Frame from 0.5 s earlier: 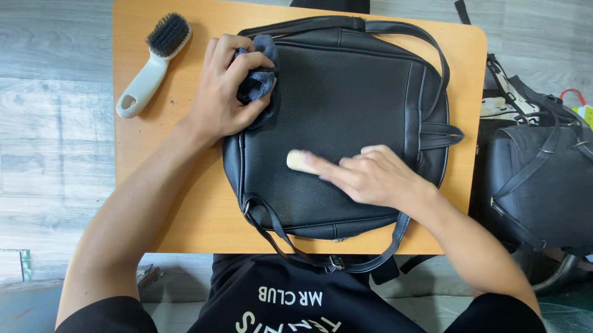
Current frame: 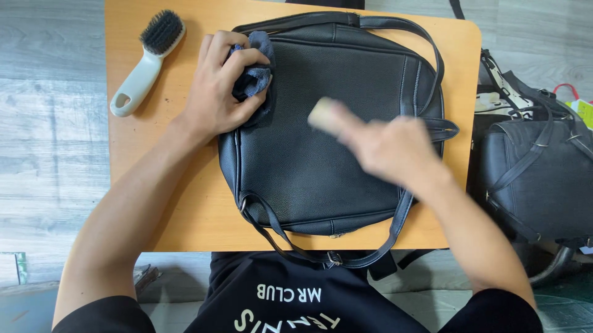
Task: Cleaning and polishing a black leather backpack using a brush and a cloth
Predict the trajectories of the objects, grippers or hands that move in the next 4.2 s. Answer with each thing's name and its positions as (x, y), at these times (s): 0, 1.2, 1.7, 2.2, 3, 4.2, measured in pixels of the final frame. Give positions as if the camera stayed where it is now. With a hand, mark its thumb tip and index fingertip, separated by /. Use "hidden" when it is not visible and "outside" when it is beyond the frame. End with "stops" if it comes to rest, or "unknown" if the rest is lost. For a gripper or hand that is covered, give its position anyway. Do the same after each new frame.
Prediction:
small wooden brush: (334, 122) (419, 81) (427, 78) (428, 78) (433, 78) (253, 77)
dark blue cloth: (254, 79) (351, 128) (333, 173) (322, 195) (351, 83) (207, 87)
left hand: (267, 82)/(264, 59) (361, 141)/(377, 119) (343, 192)/(360, 172) (327, 205)/(351, 196) (361, 74)/(376, 65) (211, 84)/(203, 70)
right hand: (342, 138)/(325, 105) (427, 99)/(427, 71) (433, 95)/(435, 66) (436, 96)/(437, 67) (437, 94)/(438, 64) (272, 91)/(247, 58)

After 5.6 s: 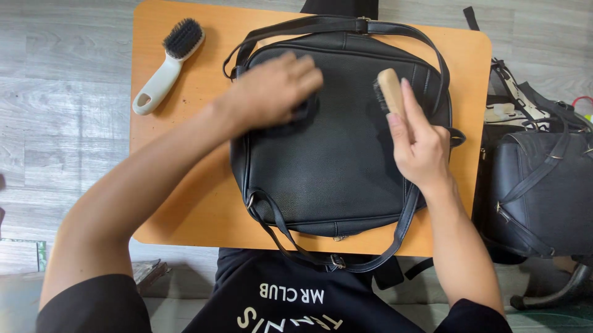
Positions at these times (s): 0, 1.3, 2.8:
small wooden brush: (391, 98) (443, 82) (306, 103)
dark blue cloth: (295, 107) (296, 116) (228, 103)
left hand: (290, 112)/(315, 83) (291, 115)/(307, 97) (234, 93)/(235, 78)
right hand: (394, 120)/(401, 85) (441, 101)/(449, 72) (316, 123)/(309, 86)

